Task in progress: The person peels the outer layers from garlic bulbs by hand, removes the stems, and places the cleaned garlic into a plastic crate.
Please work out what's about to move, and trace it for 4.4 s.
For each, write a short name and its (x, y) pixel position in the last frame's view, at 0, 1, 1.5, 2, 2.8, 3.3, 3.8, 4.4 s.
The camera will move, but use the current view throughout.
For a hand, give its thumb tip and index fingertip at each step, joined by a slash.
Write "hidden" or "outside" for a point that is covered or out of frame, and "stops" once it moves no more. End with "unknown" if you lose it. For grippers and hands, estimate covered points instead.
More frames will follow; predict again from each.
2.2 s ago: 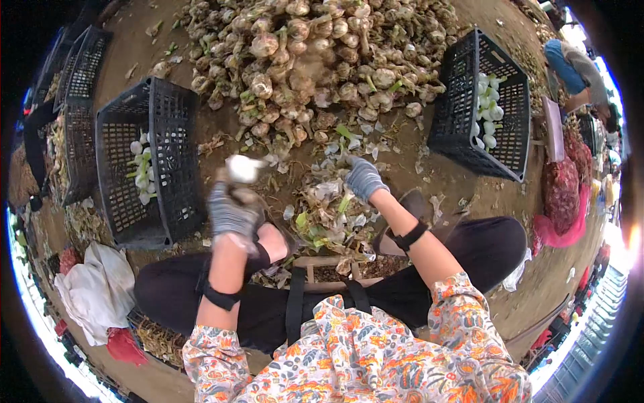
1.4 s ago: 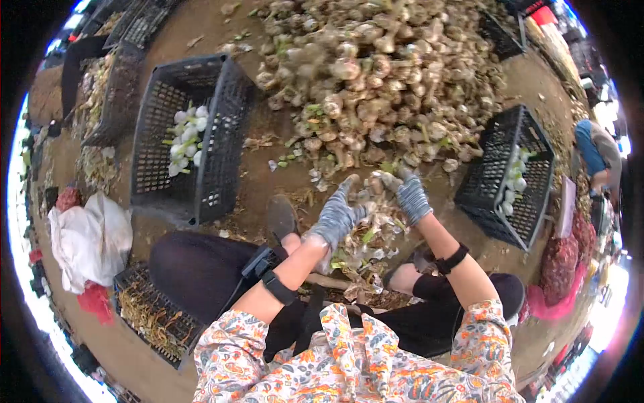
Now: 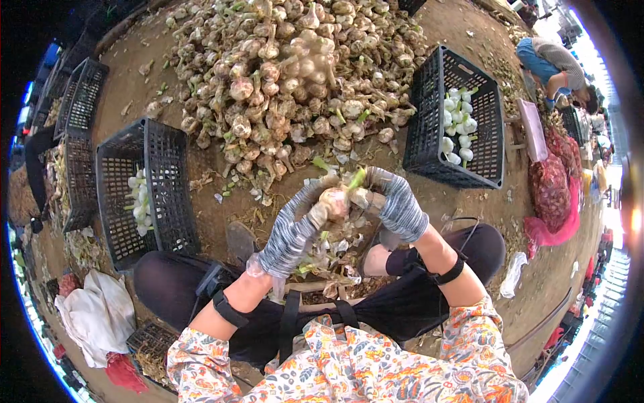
garlic bulb: (335, 203) (320, 214) (326, 200) (317, 193) (320, 195) (330, 204) (330, 213) (329, 204)
left hand: (329, 210)/(334, 185) (309, 180)/(326, 199) (344, 202)/(328, 178) (316, 189)/(322, 182) (308, 171)/(325, 189) (325, 197)/(328, 190) (327, 199)/(330, 193) (313, 188)/(326, 188)
right hand: (355, 194)/(350, 185) (338, 223)/(337, 206) (342, 204)/(337, 192) (337, 204)/(330, 184) (340, 208)/(343, 197) (363, 185)/(358, 173) (338, 203)/(336, 199) (345, 222)/(339, 211)

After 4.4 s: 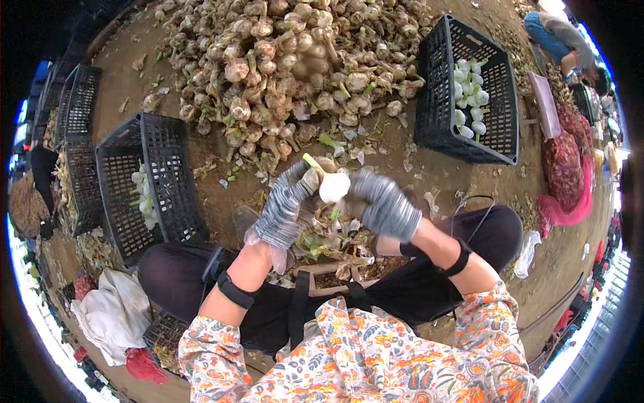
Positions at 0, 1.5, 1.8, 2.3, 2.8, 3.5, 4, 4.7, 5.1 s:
garlic bulb: hidden (269, 123) (289, 164) (302, 169) (308, 166) (304, 177) (315, 161) (308, 174) (330, 185)
left hand: (315, 171)/(330, 170) (248, 165)/(237, 151) (297, 187)/(276, 145) (296, 189)/(301, 149) (313, 185)/(301, 146) (288, 174)/(307, 161) (311, 172)/(302, 152) (297, 184)/(301, 164) (322, 195)/(318, 166)
right hand: (353, 205)/(346, 193) (281, 115)/(282, 106) (300, 161)/(305, 150) (333, 182)/(328, 156) (328, 182)/(327, 165) (337, 189)/(331, 171) (345, 191)/(333, 176) (359, 199)/(349, 182) (340, 172)/(339, 164)

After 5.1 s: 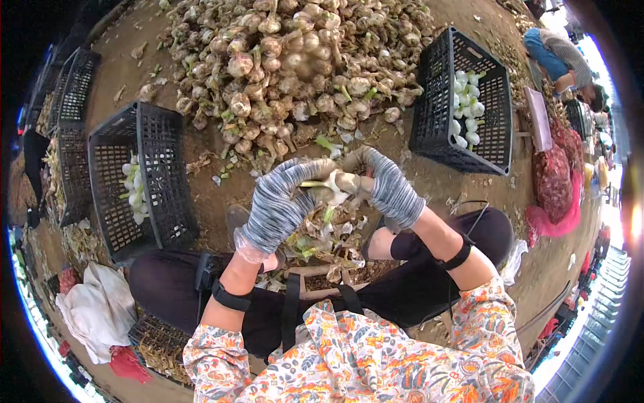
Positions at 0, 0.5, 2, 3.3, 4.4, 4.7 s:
garlic bulb: hidden hidden hidden (233, 114) (344, 193) (341, 191)
left hand: (329, 196)/(327, 167) (325, 189)/(325, 173) (319, 184)/(313, 160) (228, 156)/(223, 148) (355, 218)/(335, 167) (355, 221)/(337, 170)
right hand: (347, 173)/(345, 166) (347, 177)/(349, 171) (368, 167)/(364, 153) (239, 119)/(235, 96) (357, 186)/(360, 165) (368, 191)/(365, 170)

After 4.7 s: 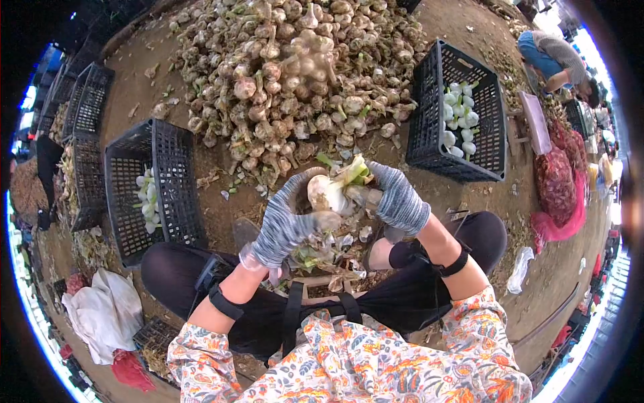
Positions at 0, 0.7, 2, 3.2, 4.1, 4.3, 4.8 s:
garlic bulb: (325, 193) (315, 186) (324, 192) (449, 109) hidden hidden hidden
garlic bulb: hidden hidden hidden (272, 159) (338, 181) (337, 183) (333, 179)
left hand: (336, 217)/(322, 176) (315, 177)/(309, 165) (304, 180)/(312, 171) (291, 159)/(278, 154) (334, 175)/(334, 167) (352, 210)/(331, 163) (339, 203)/(326, 161)
right hand: (350, 192)/(348, 175) (334, 198)/(334, 179) (349, 231)/(347, 222) (465, 122)/(442, 117) (349, 179)/(350, 166) (362, 172)/(353, 173) (356, 176)/(350, 170)

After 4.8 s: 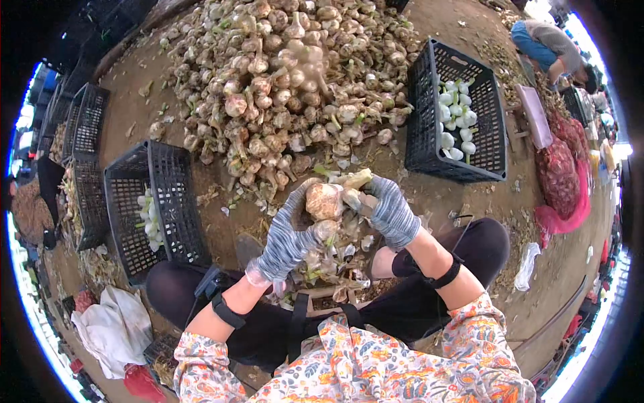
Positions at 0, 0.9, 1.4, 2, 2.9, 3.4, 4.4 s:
garlic bulb: (324, 200) (330, 214) (316, 205) (326, 216) (323, 211) (318, 200) (449, 97)
left hand: (331, 226)/(316, 181) (328, 209)/(323, 198) (296, 196)/(303, 184) (319, 210)/(324, 193) (306, 194)/(314, 186) (297, 191)/(304, 186) (267, 159)/(250, 136)
right hand: (347, 197)/(342, 189) (349, 205)/(337, 194) (335, 235)/(332, 223) (343, 208)/(342, 201) (346, 218)/(341, 207) (350, 213)/(347, 186) (440, 130)/(424, 132)

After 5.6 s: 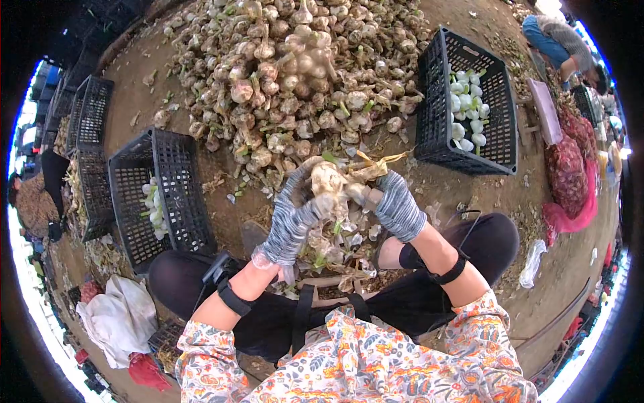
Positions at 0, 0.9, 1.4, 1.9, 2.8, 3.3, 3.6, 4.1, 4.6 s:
garlic bulb: (328, 181) (323, 184) (336, 177) (343, 203) (330, 181) (346, 188) (476, 97) hidden hidden
garlic bulb: hidden hidden hidden hidden hidden hidden hidden (276, 162) (331, 191)
left hand: (333, 200)/(320, 166) (332, 182)/(315, 159) (333, 179)/(318, 162) (329, 195)/(336, 182) (312, 178)/(317, 178) (327, 182)/(329, 182) (287, 169)/(261, 162) (281, 161)/(266, 161) (343, 218)/(322, 169)
right hand: (351, 191)/(348, 178) (345, 201)/(344, 190) (356, 190)/(350, 171) (372, 170)/(363, 175) (371, 187)/(366, 177) (347, 184)/(346, 166) (483, 117)/(463, 108) (357, 173)/(350, 181) (349, 183)/(344, 175)

